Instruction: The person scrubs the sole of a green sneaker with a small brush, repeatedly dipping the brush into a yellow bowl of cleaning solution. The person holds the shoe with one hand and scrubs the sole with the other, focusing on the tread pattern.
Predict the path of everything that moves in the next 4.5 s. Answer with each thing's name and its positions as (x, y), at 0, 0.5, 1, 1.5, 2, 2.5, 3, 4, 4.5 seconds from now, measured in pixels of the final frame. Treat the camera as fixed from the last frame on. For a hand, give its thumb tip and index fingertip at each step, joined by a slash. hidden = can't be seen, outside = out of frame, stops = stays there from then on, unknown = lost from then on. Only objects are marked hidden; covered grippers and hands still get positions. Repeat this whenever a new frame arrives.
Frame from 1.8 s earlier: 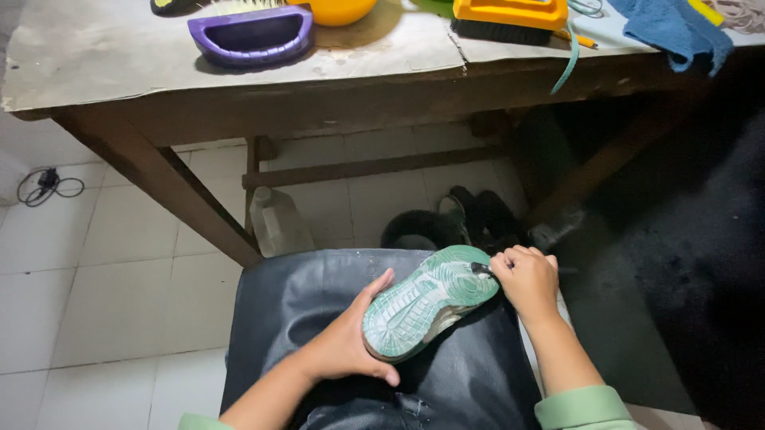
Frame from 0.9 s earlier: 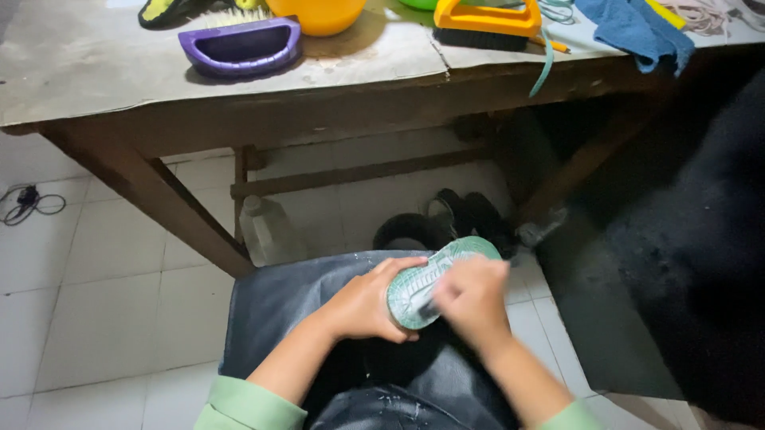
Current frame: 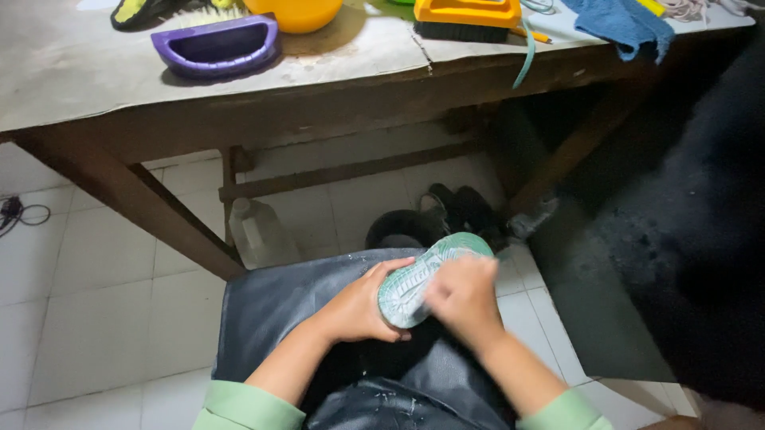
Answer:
green and white sneaker: (428, 279) (428, 284) (429, 281) (425, 278) (432, 283) (423, 297) stops
small black brush: (464, 281) (490, 270) (460, 282) (452, 285) (434, 276) (456, 250) (466, 236) (448, 253) (457, 247)
left hand: (407, 340)/(414, 255) (409, 342)/(412, 257) (407, 343)/(415, 260) (406, 343)/(411, 258) (401, 347)/(405, 265) (405, 351)/(410, 275) stops
right hand: (434, 280)/(445, 296) (453, 270)/(463, 285) (431, 276)/(440, 292) (420, 280)/(431, 295) (409, 274)/(419, 284) (420, 256)/(429, 269) (430, 246)/(441, 257) (410, 259)/(421, 271) (421, 251)/(431, 262)

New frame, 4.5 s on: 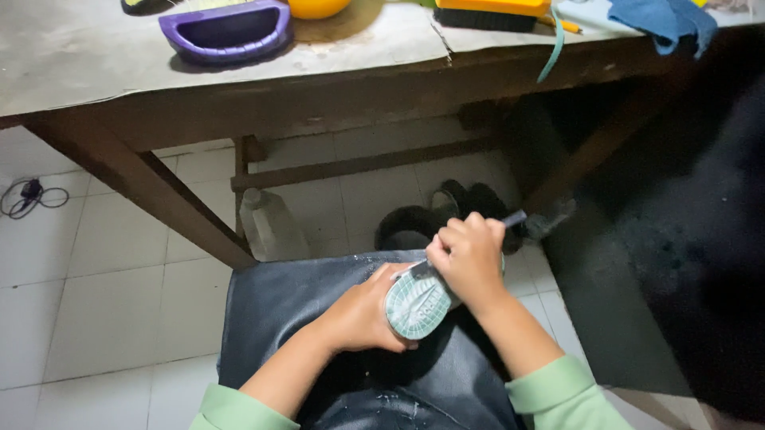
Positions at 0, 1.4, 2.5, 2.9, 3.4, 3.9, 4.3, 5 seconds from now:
green and white sneaker: (430, 294) (429, 293) (414, 293) (408, 294) (406, 307) (404, 308) (395, 314) (397, 321)
small black brush: (469, 244) (466, 257) (477, 243) (465, 250) (488, 250) (448, 267) (435, 305) (439, 306)
left hand: (411, 350)/(419, 268) (409, 358)/(412, 270) (375, 355)/(394, 270) (373, 356)/(389, 271) (415, 267)/(424, 262) (398, 233)/(425, 248) (375, 243)/(417, 261) (377, 250)/(416, 272)
right hand: (431, 247)/(441, 259) (447, 242)/(455, 253) (448, 245)/(455, 253) (441, 251)/(448, 254) (450, 249)/(467, 259) (420, 253)/(441, 259) (412, 305)/(401, 281) (409, 309)/(403, 294)

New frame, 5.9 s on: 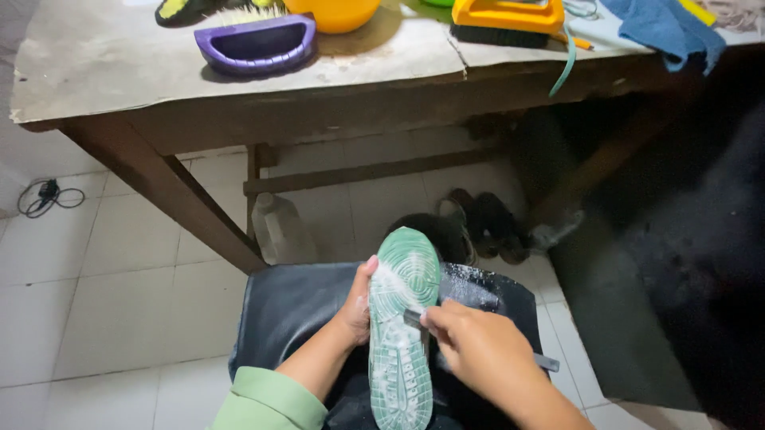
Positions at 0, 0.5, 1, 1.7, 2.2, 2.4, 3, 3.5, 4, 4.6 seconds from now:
small black brush: (478, 340) (447, 298) (473, 225) (450, 227) (449, 226) (480, 214) (487, 218) (465, 226) (490, 229) (497, 221)
left hand: (379, 259)/(413, 286) (382, 250)/(414, 273) (359, 250)/(388, 267) (345, 263)/(374, 277) (345, 262)/(374, 274) (343, 262)/(374, 274) (340, 261)/(370, 270) (345, 260)/(376, 268) (339, 254)/(371, 259) (341, 255)/(373, 256)
right hand: (426, 330)/(426, 329) (425, 291)/(417, 283) (438, 252)/(436, 249) (428, 247)/(426, 244) (423, 248)/(428, 248) (438, 237)/(440, 239) (446, 232)/(450, 234) (432, 233)/(437, 236) (448, 234)/(453, 236) (453, 242)/(457, 244)

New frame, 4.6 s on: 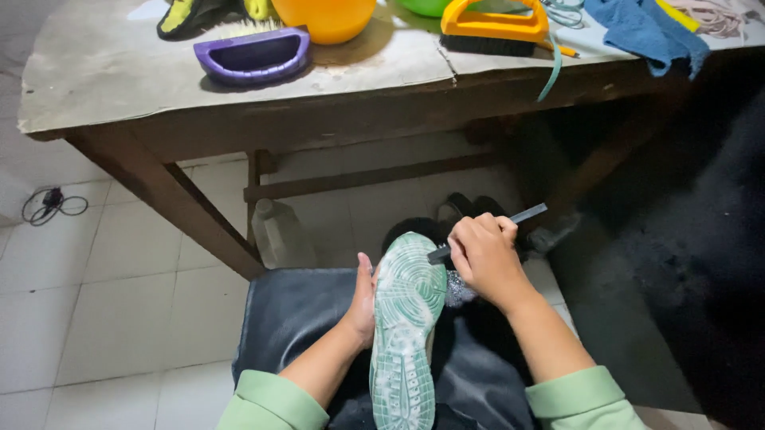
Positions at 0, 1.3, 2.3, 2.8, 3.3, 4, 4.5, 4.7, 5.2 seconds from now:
green and white sneaker: (405, 331) (403, 334) (386, 301) (360, 251) (348, 246) (411, 249) (437, 241) (424, 232) (425, 221)
small black brush: (488, 232) (477, 264) (445, 245) outside outside hidden hidden hidden hidden
left hand: (336, 266)/(369, 267) (367, 255)/(409, 250) (340, 223)/(393, 227) (279, 185)/(339, 178) (267, 179)/(328, 170) (347, 203)/(355, 210) (424, 246)/(422, 246) (410, 221)/(415, 217) (407, 204)/(411, 214)
right hand: (445, 252)/(449, 254) (444, 289)/(432, 279) (410, 249)/(410, 238) outside (340, 177)/(352, 122) (422, 249)/(447, 212) (466, 214)/(448, 231) (472, 282)/(485, 277) (470, 303)/(473, 301)

